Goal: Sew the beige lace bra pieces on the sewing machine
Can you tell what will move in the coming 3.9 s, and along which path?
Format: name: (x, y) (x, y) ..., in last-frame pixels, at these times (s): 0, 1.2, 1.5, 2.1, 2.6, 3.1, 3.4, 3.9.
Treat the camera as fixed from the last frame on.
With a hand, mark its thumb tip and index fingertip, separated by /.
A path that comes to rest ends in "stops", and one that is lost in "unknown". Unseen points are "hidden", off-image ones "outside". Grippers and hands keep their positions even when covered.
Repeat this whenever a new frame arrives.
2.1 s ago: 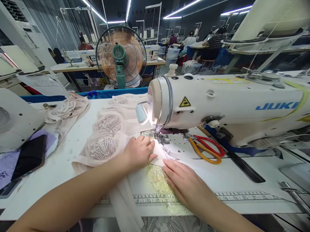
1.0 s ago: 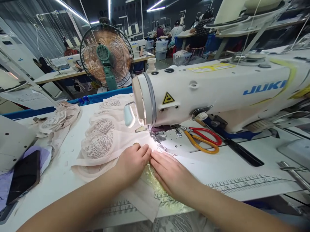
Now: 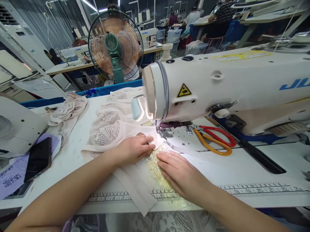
left hand: (150, 151)/(155, 149) (150, 150)/(155, 147) (150, 150)/(156, 146) (152, 151)/(156, 147) (151, 150)/(156, 146) (151, 148)/(155, 144) (149, 141)/(152, 139) (131, 139)/(137, 133)
right hand: (165, 170)/(156, 166) (166, 170)/(156, 166) (166, 170)/(156, 165) (165, 171)/(156, 165) (165, 171)/(156, 165) (165, 170)/(156, 165) (165, 171)/(156, 165) (131, 216)/(133, 189)

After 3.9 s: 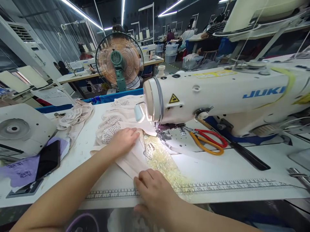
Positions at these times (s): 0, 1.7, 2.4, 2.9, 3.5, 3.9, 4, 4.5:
beige lace bra piece: (119, 143) (126, 150) (121, 139) (122, 138) (121, 134) stops
left hand: (134, 141)/(139, 135) (152, 131)/(152, 131) (155, 150)/(155, 141) (156, 148)/(156, 140) (155, 143)/(154, 137) (156, 151)/(160, 147) (154, 150)/(161, 147) (153, 144)/(160, 144)
right hand: (134, 210)/(136, 185) (153, 159)/(149, 151) (167, 167)/(161, 157) (167, 165)/(162, 157) stops

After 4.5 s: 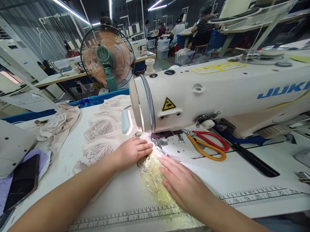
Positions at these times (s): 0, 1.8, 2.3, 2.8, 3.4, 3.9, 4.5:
beige lace bra piece: (110, 142) (111, 117) stops
beige lace bra piece: hidden outside (94, 209) (118, 164) (111, 167) (111, 165) (110, 163)
left hand: (147, 153)/(155, 151) outside (22, 189)/(40, 206) unknown

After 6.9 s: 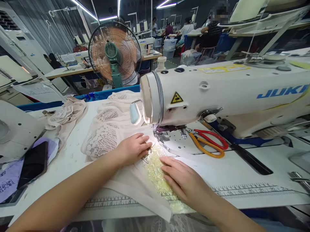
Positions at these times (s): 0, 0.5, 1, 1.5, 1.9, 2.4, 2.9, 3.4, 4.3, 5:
beige lace bra piece: (114, 150) (115, 147) (116, 158) (115, 192) (116, 165) (120, 159) (112, 149) (113, 148) (113, 145) (113, 142)
left hand: (148, 151)/(151, 145) (145, 143)/(147, 138) (106, 154)/(115, 143) (100, 157)/(106, 158) (122, 138)/(121, 139) (145, 128)/(144, 127) (150, 157)/(153, 146) (152, 151)/(153, 141) (154, 150)/(155, 141) (152, 144)/(153, 137)
right hand: (168, 174)/(160, 171) (163, 187)/(154, 181) (171, 198)/(158, 197) (190, 167)/(184, 174) (160, 176)/(156, 173) (148, 178)/(140, 164) (162, 177)/(154, 165) (165, 173)/(158, 162) (166, 173)/(159, 162) (166, 171)/(159, 160)

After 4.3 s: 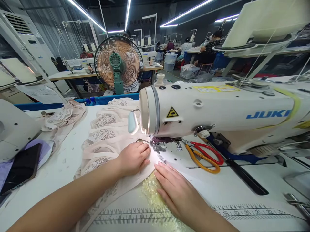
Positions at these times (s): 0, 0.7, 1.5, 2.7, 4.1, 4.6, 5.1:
beige lace bra piece: (109, 152) (109, 149) (108, 147) (113, 133) (112, 128) stops
beige lace bra piece: hidden hidden hidden hidden outside outside (107, 173)
left hand: (150, 161)/(151, 151) (149, 154)/(149, 146) (147, 158)/(153, 158) (113, 160)/(112, 148) outside outside unknown

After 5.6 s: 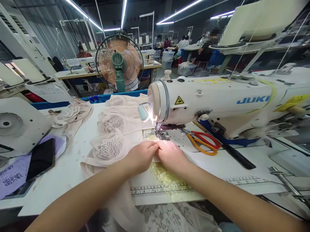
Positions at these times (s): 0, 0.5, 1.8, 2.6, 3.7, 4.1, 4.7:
left hand: (152, 152)/(158, 150) (159, 153)/(156, 146) (159, 148)/(157, 143) (158, 152)/(157, 141) (157, 155)/(158, 153) unknown
right hand: (160, 150)/(156, 153) (176, 176)/(167, 168) (170, 172)/(163, 164) (170, 172)/(162, 164) (169, 182)/(159, 170) (169, 180)/(158, 169) (165, 173)/(155, 164)

